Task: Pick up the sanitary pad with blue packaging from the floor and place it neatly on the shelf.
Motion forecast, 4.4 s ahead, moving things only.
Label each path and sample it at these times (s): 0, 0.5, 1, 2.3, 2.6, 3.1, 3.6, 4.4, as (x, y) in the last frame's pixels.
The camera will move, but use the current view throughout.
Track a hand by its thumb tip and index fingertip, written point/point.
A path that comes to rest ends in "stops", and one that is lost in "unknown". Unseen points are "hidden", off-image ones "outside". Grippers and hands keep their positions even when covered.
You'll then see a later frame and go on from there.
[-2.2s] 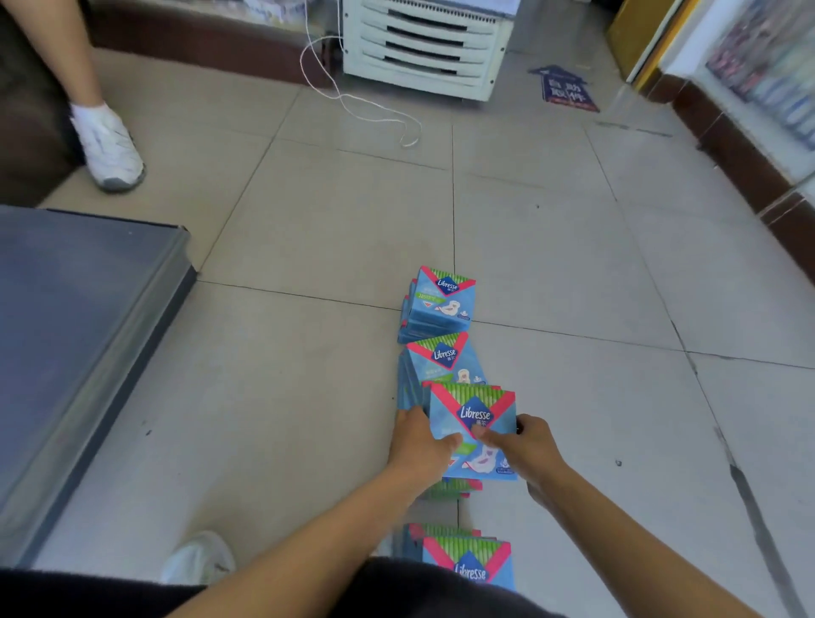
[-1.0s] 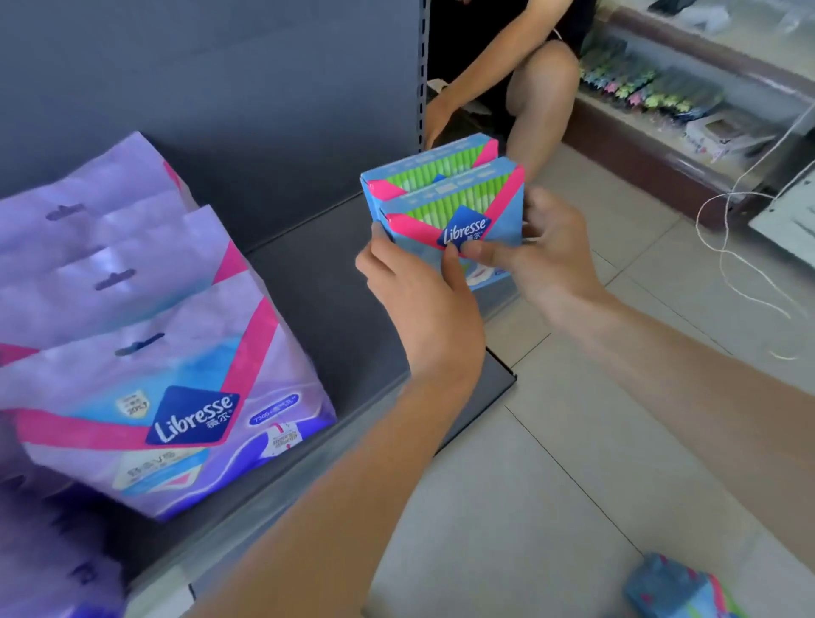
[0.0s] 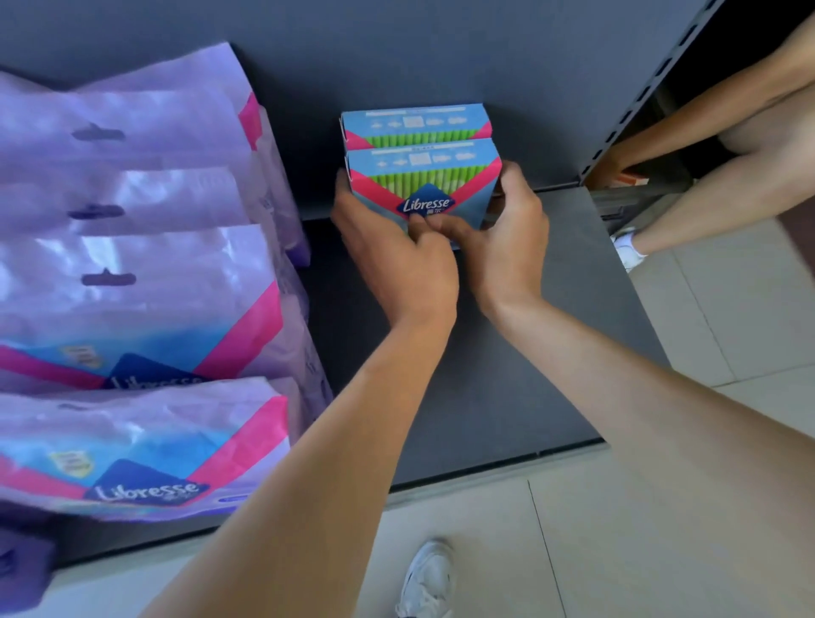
pair of blue Libresse pad boxes: (420, 172) (410, 179) (402, 181) hidden hidden hidden hidden (410, 156)
left hand: (421, 234)/(355, 170) (413, 233)/(341, 178) (497, 301)/(439, 188) outside outside outside outside outside
right hand: (422, 217)/(467, 178) (418, 225)/(456, 193) (495, 260)/(563, 206) outside outside outside outside outside

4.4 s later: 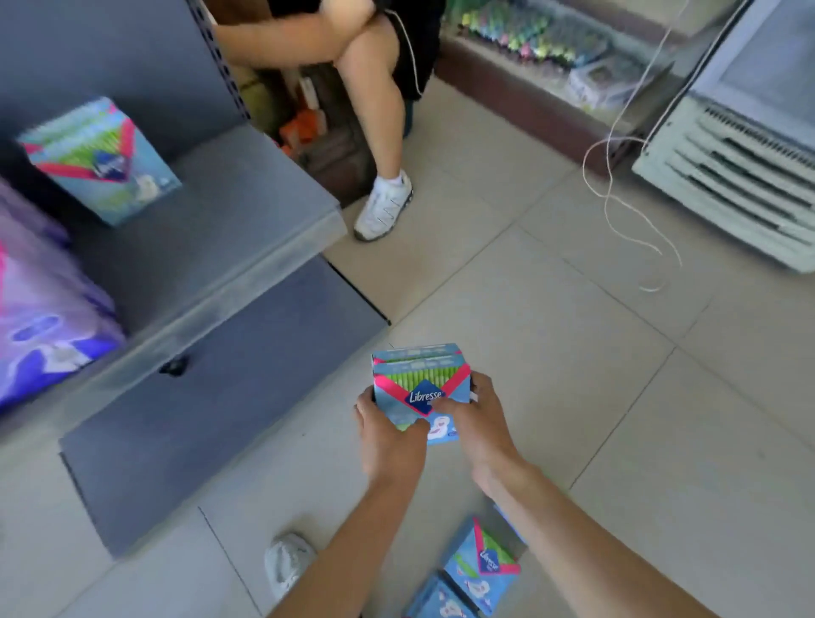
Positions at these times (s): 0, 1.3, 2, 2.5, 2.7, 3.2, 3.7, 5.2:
pair of blue Libresse pad boxes: (423, 390) (154, 191) (152, 182) stops
pair of blue Libresse pad boxes: outside outside outside outside outside outside outside (254, 486)
left hand: (430, 421)/(394, 394) (144, 246)/(101, 215) (178, 296)/(162, 267) (272, 482)/(263, 447) (307, 612)/(295, 570) outside outside (252, 500)/(222, 500)
right hand: (425, 406)/(441, 380) (106, 214)/(142, 162) (221, 260)/(258, 209) (337, 486)/(358, 438) (350, 601)/(368, 535) outside outside (263, 487)/(289, 449)

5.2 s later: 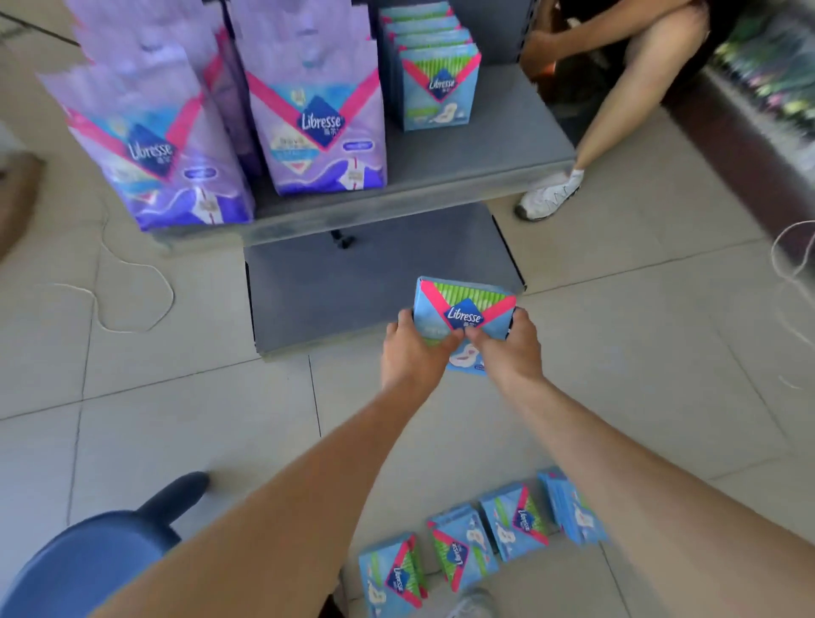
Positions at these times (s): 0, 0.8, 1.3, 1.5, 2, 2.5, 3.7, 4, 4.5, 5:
pair of blue Libresse pad boxes: (463, 321) (476, 139) (448, 122) (447, 118) (448, 130) (441, 113) stops
pair of blue Libresse pad boxes: (392, 576) (392, 576) (392, 576) (392, 576) (392, 576) (392, 576) (392, 576) (392, 576) (396, 582) (426, 573)
left hand: (462, 328)/(428, 323) (487, 125)/(446, 132) (452, 107)/(411, 95) (449, 115)/(411, 105) (434, 153)/(424, 135) (435, 155)/(429, 138) (431, 553)/(425, 535) (407, 575)/(404, 555) (398, 581)/(399, 544) (429, 572)/(418, 537)
right hand: (466, 326)/(487, 313) (482, 143)/(511, 105) (446, 117)/(471, 84) (450, 115)/(473, 85) (447, 123)/(474, 101) (478, 148)/(493, 128) outside outside (401, 589)/(408, 604) (427, 569)/(436, 579)

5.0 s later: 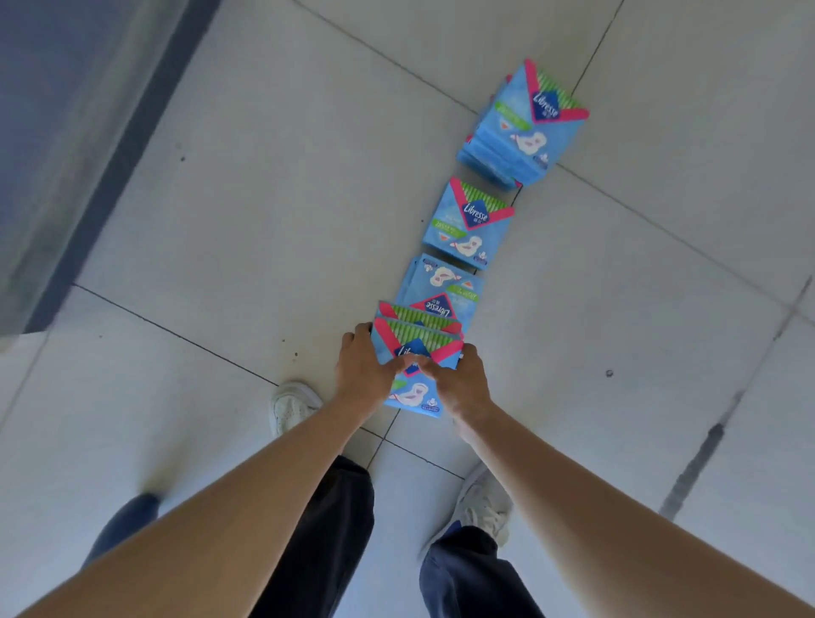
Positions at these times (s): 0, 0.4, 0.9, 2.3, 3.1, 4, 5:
pair of blue Libresse pad boxes: (416, 357) (301, 64) hidden hidden hidden hidden hidden
left hand: (415, 354)/(380, 335) (286, 53)/(210, 43) unknown
right hand: (407, 356)/(432, 350) (300, 68)/(368, 36) unknown

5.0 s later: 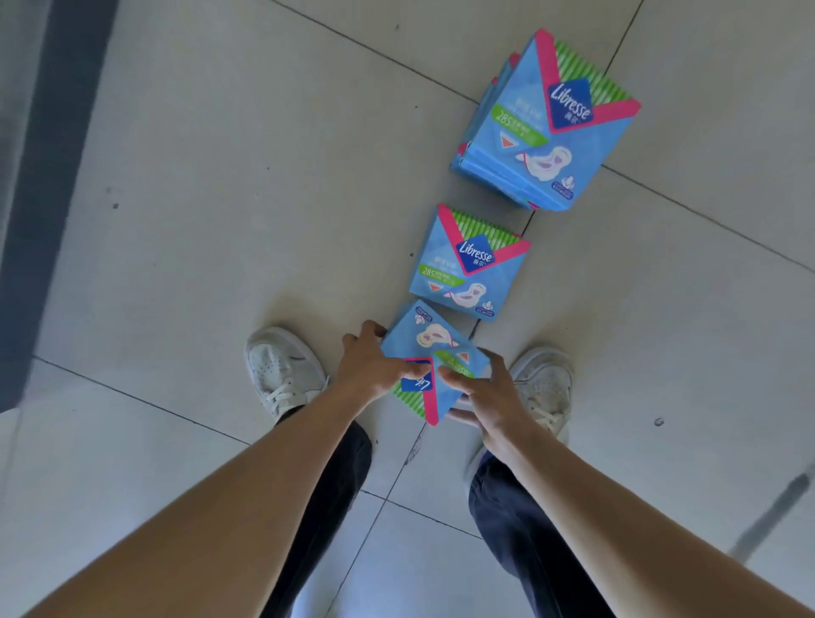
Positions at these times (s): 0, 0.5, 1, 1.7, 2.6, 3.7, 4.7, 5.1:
pair of blue Libresse pad boxes: (430, 361) (288, 213) hidden hidden hidden hidden hidden hidden
pair of blue Libresse pad boxes: (558, 121) (558, 121) (558, 121) (558, 121) (558, 121) (558, 121) (558, 121) (546, 149)
left hand: (435, 369)/(391, 339) (294, 270)/(244, 114) unknown
right hand: (437, 371)/(462, 350) (362, 294)/(438, 229) unknown

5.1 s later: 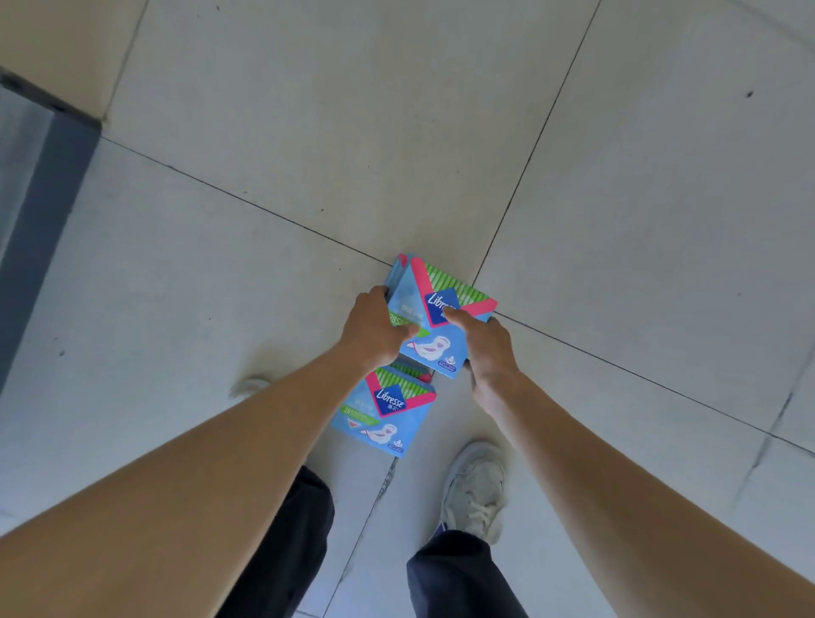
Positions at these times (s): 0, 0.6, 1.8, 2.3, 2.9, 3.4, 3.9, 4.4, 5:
pair of blue Libresse pad boxes: (439, 319) (317, 175) hidden hidden hidden hidden hidden hidden hidden
pair of blue Libresse pad boxes: (405, 364) (405, 364) (405, 364) (405, 364) (405, 364) (405, 364) (405, 364) (405, 364) (430, 294)
left hand: (417, 324)/(392, 299) (210, 196)/(152, 144) unknown
right hand: (438, 308)/(449, 317) (230, 147)/(298, 116) unknown

